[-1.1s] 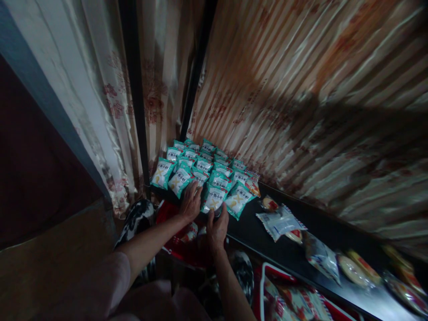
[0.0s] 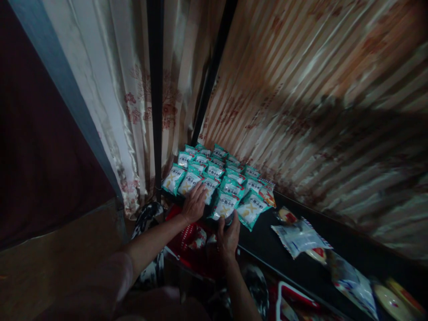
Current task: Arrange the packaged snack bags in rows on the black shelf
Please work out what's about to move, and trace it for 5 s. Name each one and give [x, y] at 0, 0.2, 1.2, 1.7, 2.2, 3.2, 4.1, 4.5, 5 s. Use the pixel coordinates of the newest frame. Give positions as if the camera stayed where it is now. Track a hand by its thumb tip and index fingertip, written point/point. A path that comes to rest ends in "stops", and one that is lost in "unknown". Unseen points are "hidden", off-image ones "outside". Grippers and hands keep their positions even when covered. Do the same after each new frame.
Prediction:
left hand: [203, 200]/[209, 191] [203, 200]/[209, 191] [215, 215]/[220, 204] [215, 216]/[220, 204] [216, 217]/[221, 205] [256, 229]/[261, 220] [258, 224]/[260, 217] [256, 223]/[258, 218] [253, 222]/[254, 213]
right hand: [223, 218]/[233, 210] [223, 217]/[233, 210] [227, 215]/[236, 207] [224, 212]/[233, 204] [225, 215]/[234, 206] [255, 218]/[263, 214] [255, 218]/[264, 213] [254, 216]/[259, 209] [254, 211]/[255, 207]

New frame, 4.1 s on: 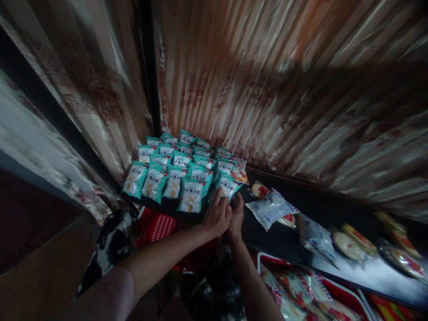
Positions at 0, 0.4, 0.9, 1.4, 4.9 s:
left hand: [228, 208]/[231, 199] [226, 207]/[229, 200] [223, 207]/[224, 196] [222, 211]/[222, 197] [219, 214]/[220, 194]
right hand: [227, 202]/[236, 193] [225, 200]/[231, 190] [224, 195]/[227, 189] [229, 182]/[232, 179] [234, 153]/[230, 164]

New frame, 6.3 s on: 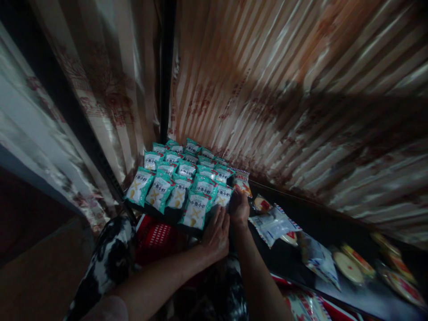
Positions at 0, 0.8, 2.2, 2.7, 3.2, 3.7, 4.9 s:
left hand: [229, 236]/[228, 216] [204, 244]/[213, 228] [188, 244]/[198, 223] [187, 241]/[198, 222] [187, 240]/[198, 222] [185, 240]/[197, 223] [189, 271]/[197, 264]
right hand: [243, 193]/[236, 190] [243, 217]/[233, 210] [207, 225]/[202, 217] [206, 235]/[204, 223] [202, 236]/[199, 224] [201, 237]/[200, 225] [206, 253]/[200, 250]

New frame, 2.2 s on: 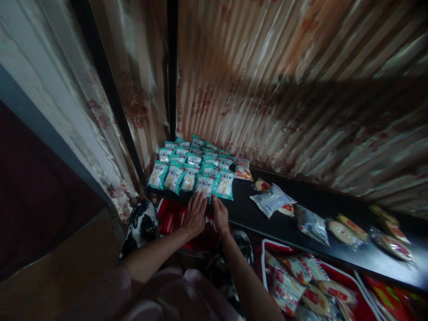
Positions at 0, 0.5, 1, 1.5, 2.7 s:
left hand: [201, 215]/[208, 199] [200, 214]/[207, 199] [200, 213]/[207, 199] [198, 213]/[207, 199] [203, 234]/[209, 231]
right hand: [214, 198]/[210, 195] [214, 205]/[212, 200] [211, 207]/[208, 200] [210, 208]/[209, 201] [215, 218]/[210, 218]

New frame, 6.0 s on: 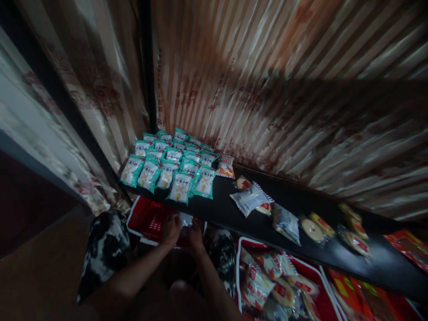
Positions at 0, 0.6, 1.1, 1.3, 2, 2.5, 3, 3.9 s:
white snack bag with red label: [185, 221] [180, 229] [178, 236] [181, 238] [187, 236] [198, 237] [210, 231] [208, 222]
right hand: [186, 224]/[186, 219] [184, 236]/[185, 227] [184, 243]/[183, 235] [186, 248]/[186, 237] [197, 239]/[191, 234] [210, 238]/[203, 242] [220, 232]/[212, 236] [218, 236]/[217, 225]

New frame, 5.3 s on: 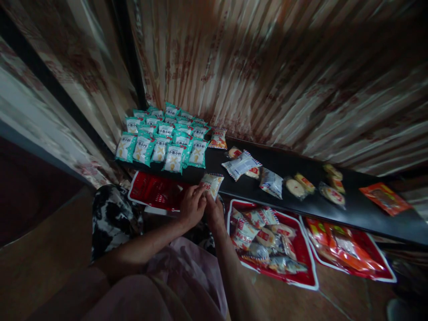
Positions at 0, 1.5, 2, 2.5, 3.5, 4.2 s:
white snack bag with red label: [211, 186] [218, 167] [225, 154] [227, 143] [224, 141] [223, 139]
left hand: [202, 198]/[207, 187] [211, 171]/[208, 167] [215, 162]/[214, 156] [221, 153]/[218, 146] [221, 151]/[216, 143] [221, 151]/[216, 141]
right hand: [209, 193]/[205, 189] [218, 174]/[217, 172] unknown

